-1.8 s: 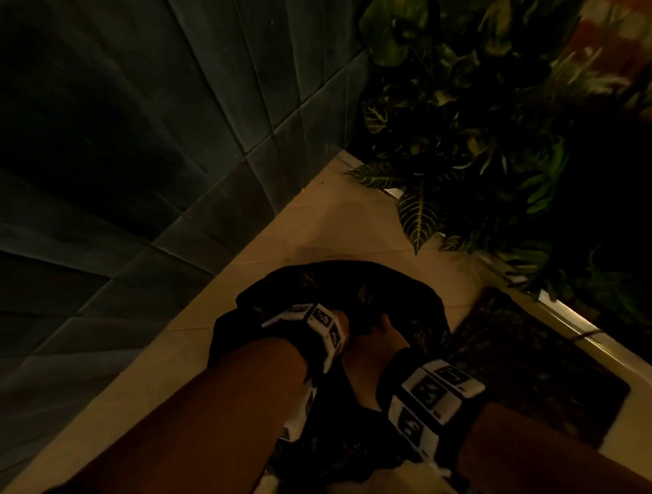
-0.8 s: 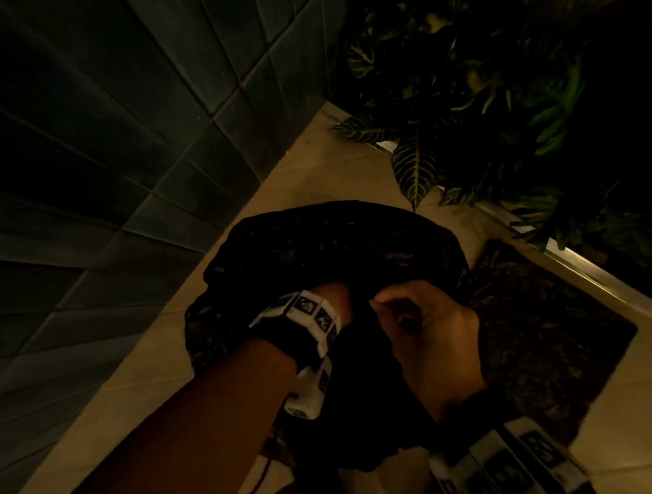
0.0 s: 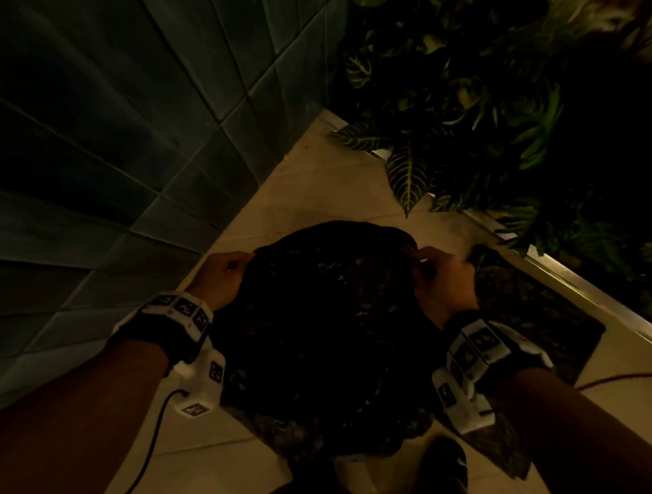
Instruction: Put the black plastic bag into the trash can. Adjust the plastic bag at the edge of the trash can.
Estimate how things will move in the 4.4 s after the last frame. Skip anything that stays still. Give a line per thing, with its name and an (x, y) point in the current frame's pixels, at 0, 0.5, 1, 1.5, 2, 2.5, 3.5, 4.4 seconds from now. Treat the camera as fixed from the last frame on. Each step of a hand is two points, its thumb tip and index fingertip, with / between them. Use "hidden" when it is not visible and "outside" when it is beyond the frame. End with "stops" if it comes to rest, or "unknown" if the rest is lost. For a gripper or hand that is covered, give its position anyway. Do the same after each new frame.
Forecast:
black plastic trash bag: (328, 336) (325, 338) (321, 322) (327, 330) (324, 326) (329, 315) (341, 312) (336, 347)
left hand: (257, 255)/(263, 269) (251, 269)/(256, 278) (215, 269)/(207, 276) (283, 258)/(291, 251) (274, 239)/(277, 239) (246, 221)/(241, 216) (290, 334)/(285, 317) (250, 270)/(259, 270)
right hand: (420, 265)/(411, 256) (397, 280)/(404, 280) (406, 256)/(405, 251) (367, 259)/(367, 258) (368, 259)/(371, 265) (354, 282)/(369, 259) (330, 341)/(326, 325) (397, 317)/(399, 307)

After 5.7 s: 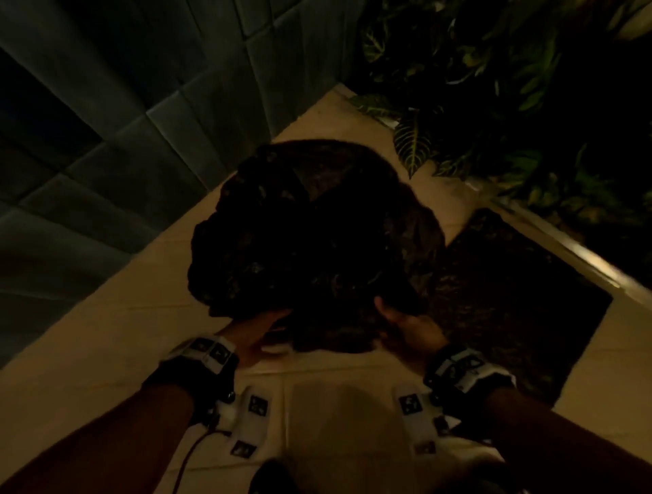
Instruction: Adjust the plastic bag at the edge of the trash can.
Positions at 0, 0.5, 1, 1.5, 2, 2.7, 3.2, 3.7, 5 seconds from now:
black plastic trash bag: (318, 247) (325, 246) (315, 250) (317, 249) (317, 270) (309, 249) (304, 246) (307, 248) (322, 256)
left hand: (295, 315)/(295, 312) (309, 321)/(311, 313) (270, 318)/(282, 300) (274, 304)/(276, 294) (300, 361)/(310, 329) (270, 295)/(297, 279) (292, 319)/(298, 295) (261, 323)/(255, 331) (179, 232)/(198, 238)
right hand: (373, 304)/(375, 301) (379, 304)/(353, 302) (379, 307)/(358, 298) (397, 304)/(367, 292) (360, 326)/(346, 308) (343, 321)/(332, 304) (360, 319)/(359, 302) (403, 308)/(390, 300) (436, 239)/(409, 258)

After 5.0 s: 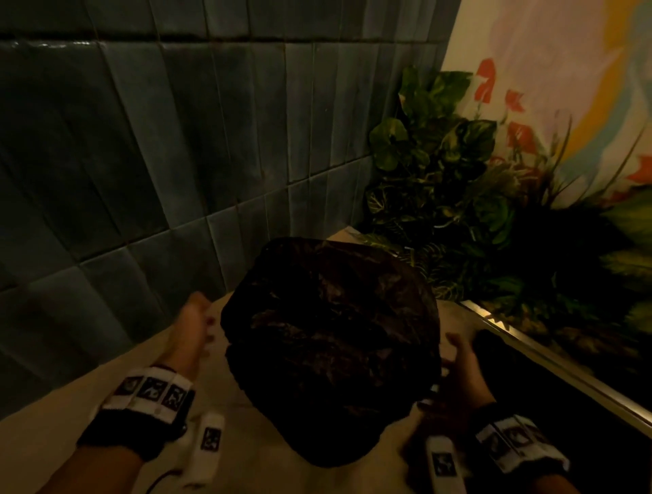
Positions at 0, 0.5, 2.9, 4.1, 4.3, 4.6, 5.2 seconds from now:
black plastic trash bag: (331, 344) (327, 348) (332, 349) (329, 314) (329, 309) (328, 299) (331, 299)
left hand: (208, 299)/(223, 307) (296, 284)/(280, 272) (260, 242)/(242, 262) (277, 323)/(276, 337) (292, 329)/(309, 332) (278, 325)/(296, 318) (300, 341)/(322, 337)
right hand: (441, 329)/(417, 352) (371, 304)/(413, 268) (420, 275)/(424, 280) (395, 324)/(398, 356) (354, 335)/(348, 343) (397, 335)/(386, 343) (395, 327)/(369, 329)

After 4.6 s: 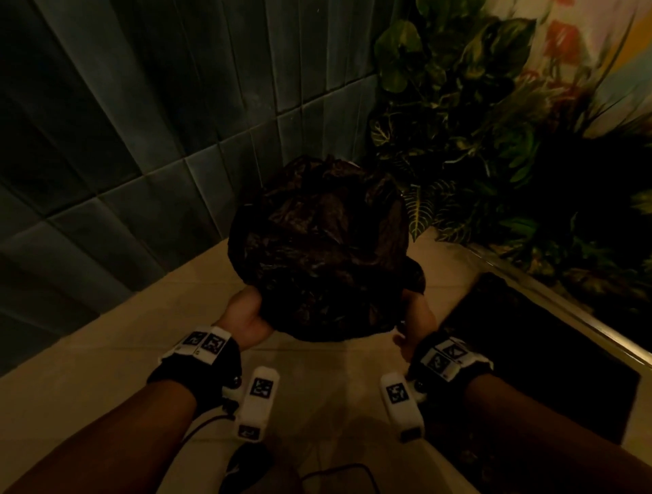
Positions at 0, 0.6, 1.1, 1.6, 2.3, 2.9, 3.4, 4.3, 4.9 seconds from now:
black plastic trash bag: (324, 251) (326, 253) (321, 247) (326, 238) (324, 239) (328, 254) (328, 246) (321, 232) (324, 229)
left hand: (271, 279)/(290, 271) (294, 298)/(317, 291) (300, 281)/(307, 270) (295, 294)/(305, 291) (305, 294)/(311, 295) (305, 269)/(279, 244) (288, 301)/(296, 285) (294, 262)/(297, 258) (288, 268)/(288, 252)
right hand: (397, 286)/(385, 293) (395, 278)/(368, 280) (385, 285)/(373, 286) (353, 306)/(354, 285) (370, 278)/(355, 276) (378, 248)/(395, 276) (375, 276)/(356, 272) (347, 296)/(341, 267) (364, 257)/(352, 250)

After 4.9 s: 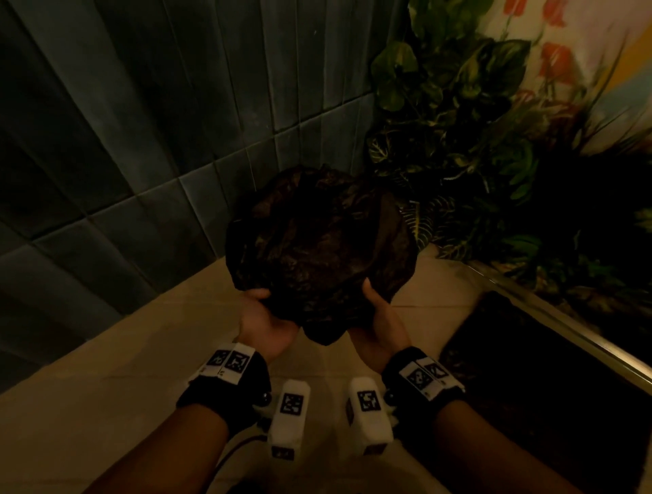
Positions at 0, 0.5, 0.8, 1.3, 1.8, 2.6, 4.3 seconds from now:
black plastic trash bag: (321, 251) (315, 254) (316, 265) (319, 256) (316, 258) (324, 267) (326, 305)
left hand: (283, 292)/(283, 276) (245, 257)/(261, 261) (265, 278)/(281, 279) (264, 277)/(284, 269) (242, 262)/(274, 258) (230, 236)/(210, 216) (335, 286)/(328, 287)
right hand: (364, 279)/(351, 272) (386, 302)/(368, 310) (394, 257)/(374, 269) (400, 270)/(372, 266) (377, 291)/(369, 273) (429, 260)/(422, 267) (377, 271)/(393, 251)

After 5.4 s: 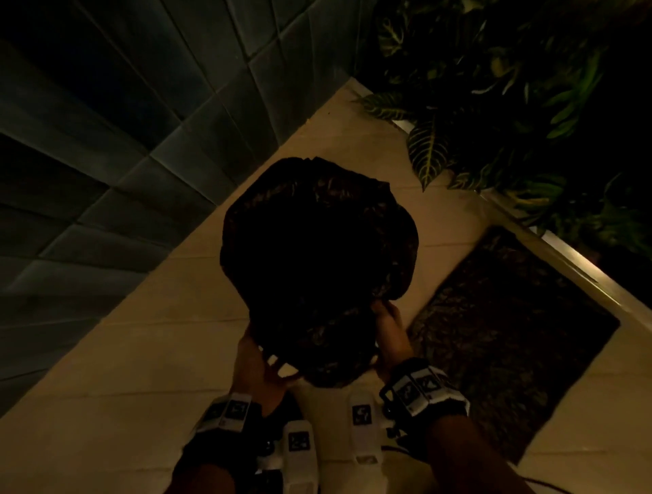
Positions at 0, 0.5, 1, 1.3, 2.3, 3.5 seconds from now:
black plastic trash bag: (318, 265) (322, 268) (318, 266) (318, 262) (331, 251) (311, 226)
left hand: (265, 319)/(284, 318) (289, 339)/(303, 334) (309, 348)/(310, 329) (324, 326)/(327, 331) (269, 286)/(280, 279) (236, 238)/(234, 221)
right hand: (371, 299)/(373, 298) (363, 327)/(350, 322) (388, 313)/(383, 315) (353, 319)/(347, 306) (393, 277)/(393, 274) (375, 211)/(392, 209)

